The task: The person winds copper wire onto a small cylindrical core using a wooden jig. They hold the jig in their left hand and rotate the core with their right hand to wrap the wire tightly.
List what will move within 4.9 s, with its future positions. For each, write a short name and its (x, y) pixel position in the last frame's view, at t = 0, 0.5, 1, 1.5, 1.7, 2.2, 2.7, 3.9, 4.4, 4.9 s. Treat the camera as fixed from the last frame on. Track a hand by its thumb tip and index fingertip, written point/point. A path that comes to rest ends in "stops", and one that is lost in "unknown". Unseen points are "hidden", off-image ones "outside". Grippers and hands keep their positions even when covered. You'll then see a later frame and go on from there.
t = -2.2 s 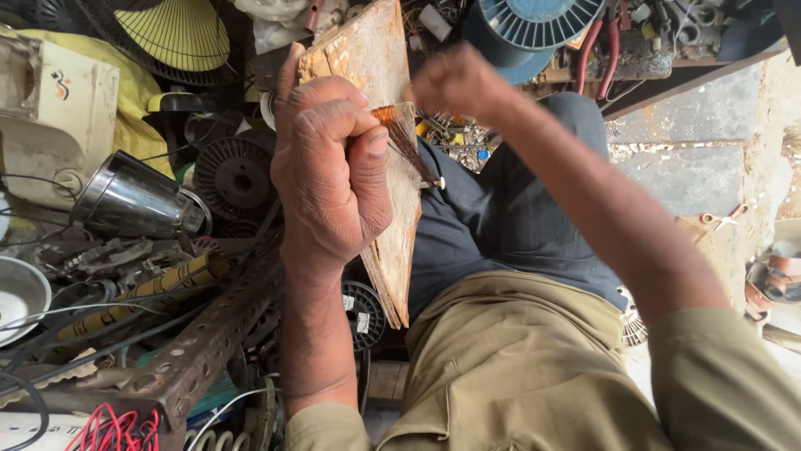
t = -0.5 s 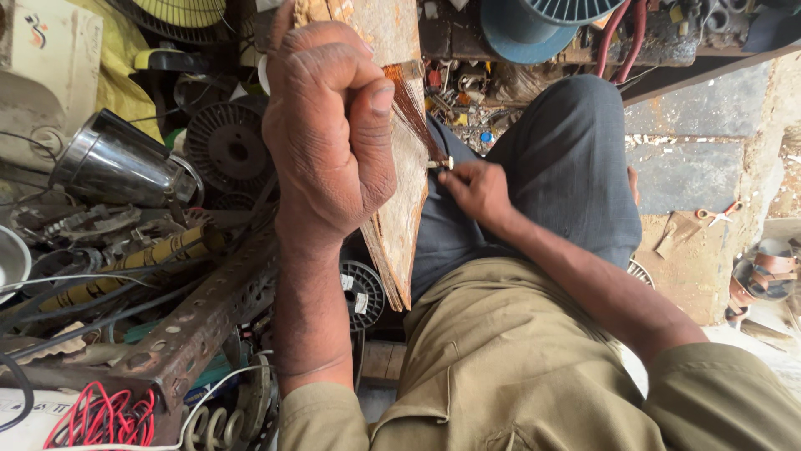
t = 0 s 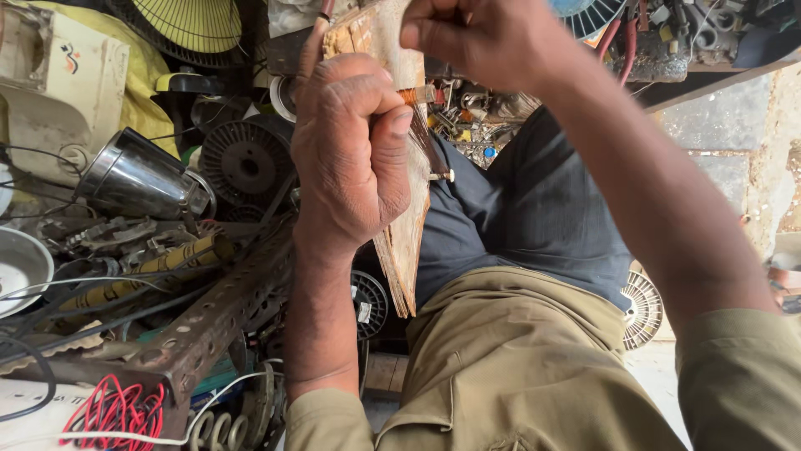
wooden winding jig with pegs: (405, 163) (399, 164) (401, 163) (401, 156) (413, 158) (395, 155) (394, 157) (403, 165) (385, 164) (403, 162)
copper wire coil: (423, 130) (415, 134) (417, 136) (413, 130) (420, 125) (409, 128) (406, 138) (416, 131) stops
left hand: (403, 110)/(393, 106) (382, 97)/(376, 95) (387, 107)/(378, 103) (383, 96)/(368, 92) (397, 99)/(384, 94) (372, 96)/(363, 91) (373, 106)/(365, 103) (393, 98)/(387, 101) (357, 93)/(349, 90) (381, 96)/(372, 97)
right hand: (415, 42)/(420, 44) (449, 224)/(451, 221) (424, 79)/(430, 86) (447, 224)/(444, 219) (434, 66)/(437, 65) (449, 219)/(446, 215) (430, 138)/(431, 130) unknown

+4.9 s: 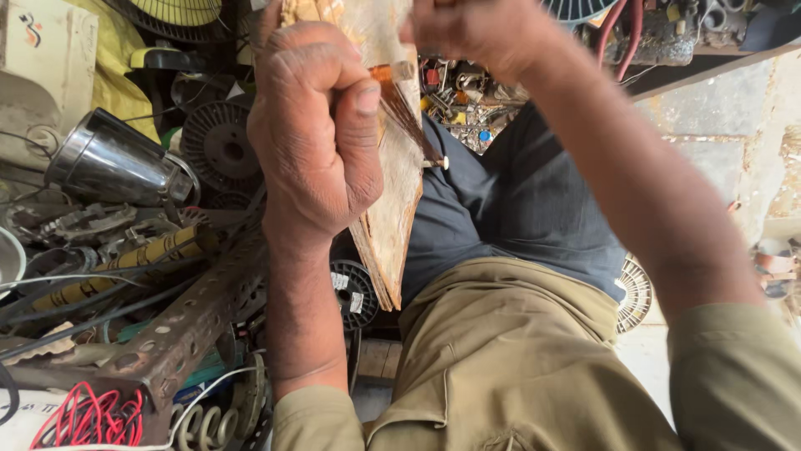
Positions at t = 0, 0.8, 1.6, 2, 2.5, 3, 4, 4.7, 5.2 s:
wooden winding jig with pegs: (393, 150) (401, 158) (394, 150) (375, 144) (397, 155) (382, 149) (387, 136) (394, 135) (401, 110)
copper wire coil: (404, 113) (407, 100) (405, 111) (391, 112) (406, 112) (404, 108) (402, 116) (410, 119) (429, 103)
left hand: (368, 76)/(357, 78) (390, 69)/(379, 74) (373, 70)/(363, 72) (336, 79)/(325, 82) (369, 80)/(361, 84) (355, 71)/(352, 77) (350, 76)/(335, 71) (368, 85)/(357, 81) (363, 95)/(339, 83)
right hand: (411, 54)/(417, 56) (425, 141)/(421, 136) unknown

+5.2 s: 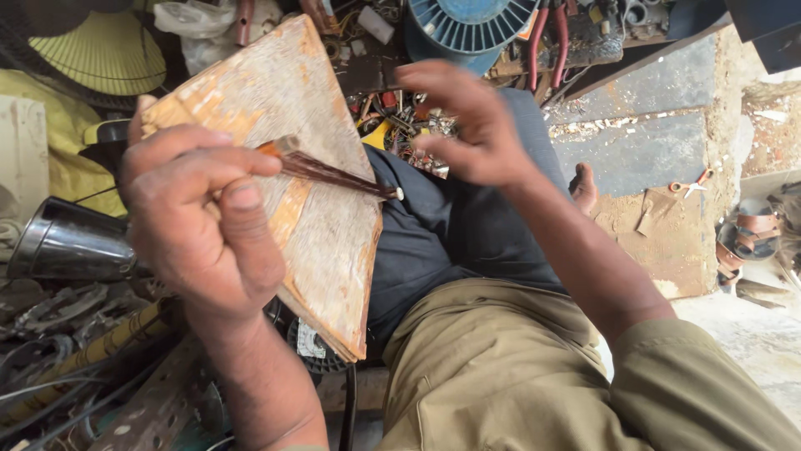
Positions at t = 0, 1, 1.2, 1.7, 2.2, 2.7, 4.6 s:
wooden winding jig with pegs: (298, 185) (330, 126) (326, 129) (321, 133) (308, 156) (446, 228) (354, 165)
copper wire coil: (325, 173) (356, 137) (354, 139) (348, 140) (343, 156) hidden hidden
small white tube: hidden hidden hidden hidden outside (557, 65) hidden
left hand: (247, 185)/(231, 170) (279, 176)/(249, 174) (275, 177)/(244, 174) (267, 178)/(237, 172) (277, 175)/(262, 168) (559, 70)/(553, 60) outside
right hand: (432, 135)/(429, 87) outside outside outside outside/(597, 2) (294, 180)/(286, 140) outside

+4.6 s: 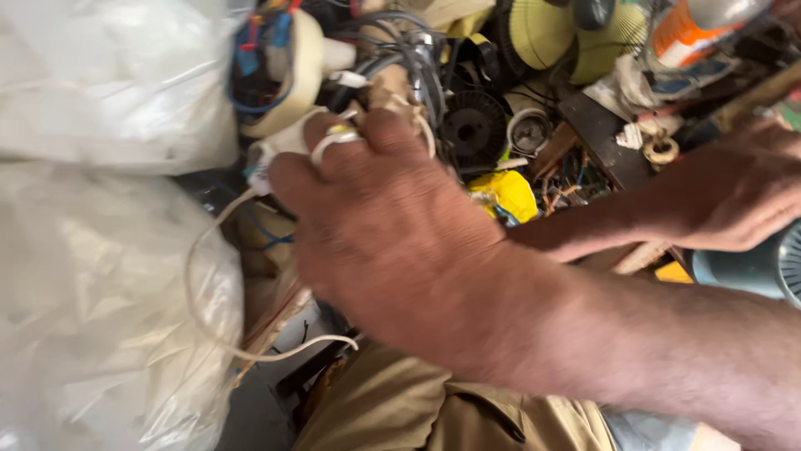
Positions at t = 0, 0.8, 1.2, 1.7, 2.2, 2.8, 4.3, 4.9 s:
wooden winding jig with pegs: (632, 257) (638, 259) (722, 226) (757, 224) (752, 225) (725, 213) (702, 210) (699, 244)
copper wire coil: hidden (672, 266) (660, 238) (663, 243) (651, 249) (608, 237) (590, 226) (705, 242)
left hand: outside (709, 217)/(699, 219) (720, 221)/(707, 213) (732, 233)/(707, 217) (723, 246)/(699, 227) (697, 223)/(671, 203) (692, 192)/(665, 182) (730, 220)/(712, 215)
right hand: (366, 251)/(360, 230) (721, 245)/(744, 213) (654, 235)/(639, 224) (661, 246)/(667, 229) (674, 213)/(704, 174) (678, 264)/(659, 267) (576, 283)/(576, 278) (722, 218)/(719, 216)

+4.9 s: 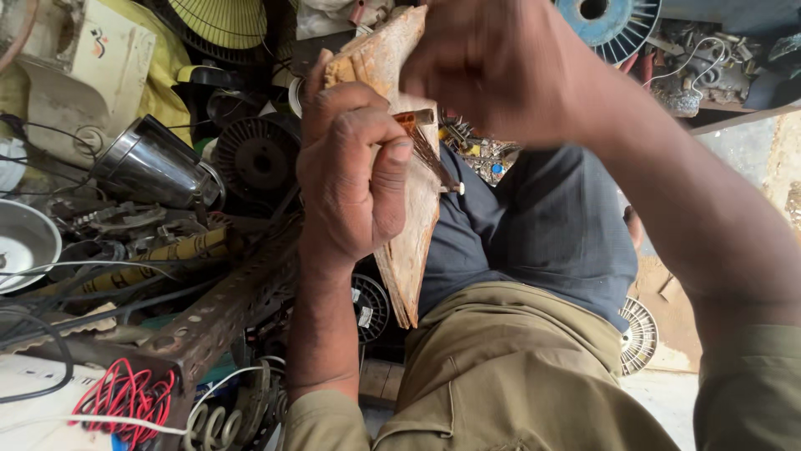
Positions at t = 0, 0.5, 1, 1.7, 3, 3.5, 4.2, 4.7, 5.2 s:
wooden winding jig with pegs: (408, 175) (389, 164) (422, 163) (419, 166) (411, 159) (395, 159) (403, 168) (406, 175) (413, 170)
copper wire coil: (427, 150) (414, 145) (432, 139) (429, 131) (425, 127) (414, 132) (422, 139) (425, 138) (430, 144)
left hand: (402, 138)/(396, 137) (371, 122)/(363, 121) (406, 124)/(396, 125) (409, 115)/(400, 110) (389, 102)/(380, 100) (363, 100)/(353, 94) (383, 115)/(377, 114) (383, 110)/(377, 105) (396, 119)/(391, 114)
right hand: (429, 103)/(426, 103) (458, 208)/(458, 203) (415, 79)/(421, 84) (462, 145)/(460, 144) unknown

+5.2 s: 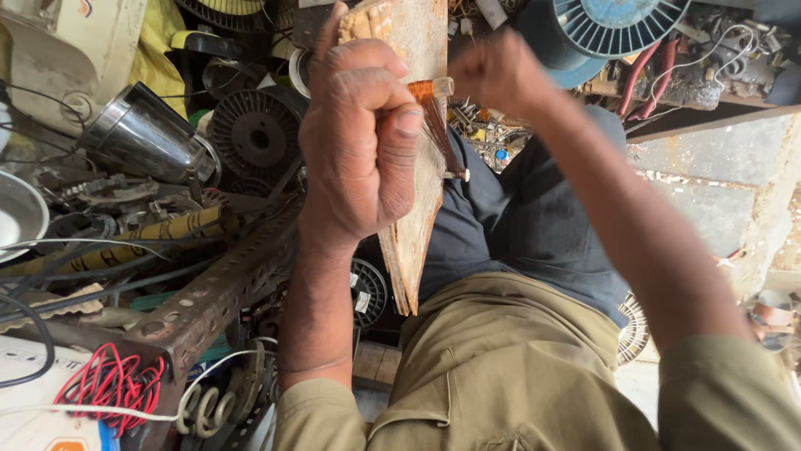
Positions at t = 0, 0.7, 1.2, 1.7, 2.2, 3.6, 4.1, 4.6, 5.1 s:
wooden winding jig with pegs: (422, 160) (435, 156) (420, 150) (410, 153) (426, 155) (415, 127) (411, 142) (416, 142) (415, 134)
copper wire coil: (438, 130) (447, 126) (435, 122) (427, 128) (428, 102) (422, 124) (414, 131) (423, 122) (410, 126)
left hand: (407, 103)/(402, 97) (430, 98)/(420, 93) (405, 91)/(397, 84) (395, 100)/(390, 96) (412, 94)/(403, 89) (381, 88)/(364, 84) (370, 110)/(353, 96) (377, 111)/(356, 97) (365, 111)/(348, 96)
right hand: (448, 86)/(454, 87) (434, 24)/(445, 20) (454, 223)/(457, 218) (455, 144)/(457, 144) (471, 124)/(464, 121) (450, 217)/(451, 214) (420, 84)/(434, 84) (426, 202)/(424, 201) (451, 159)/(455, 158)

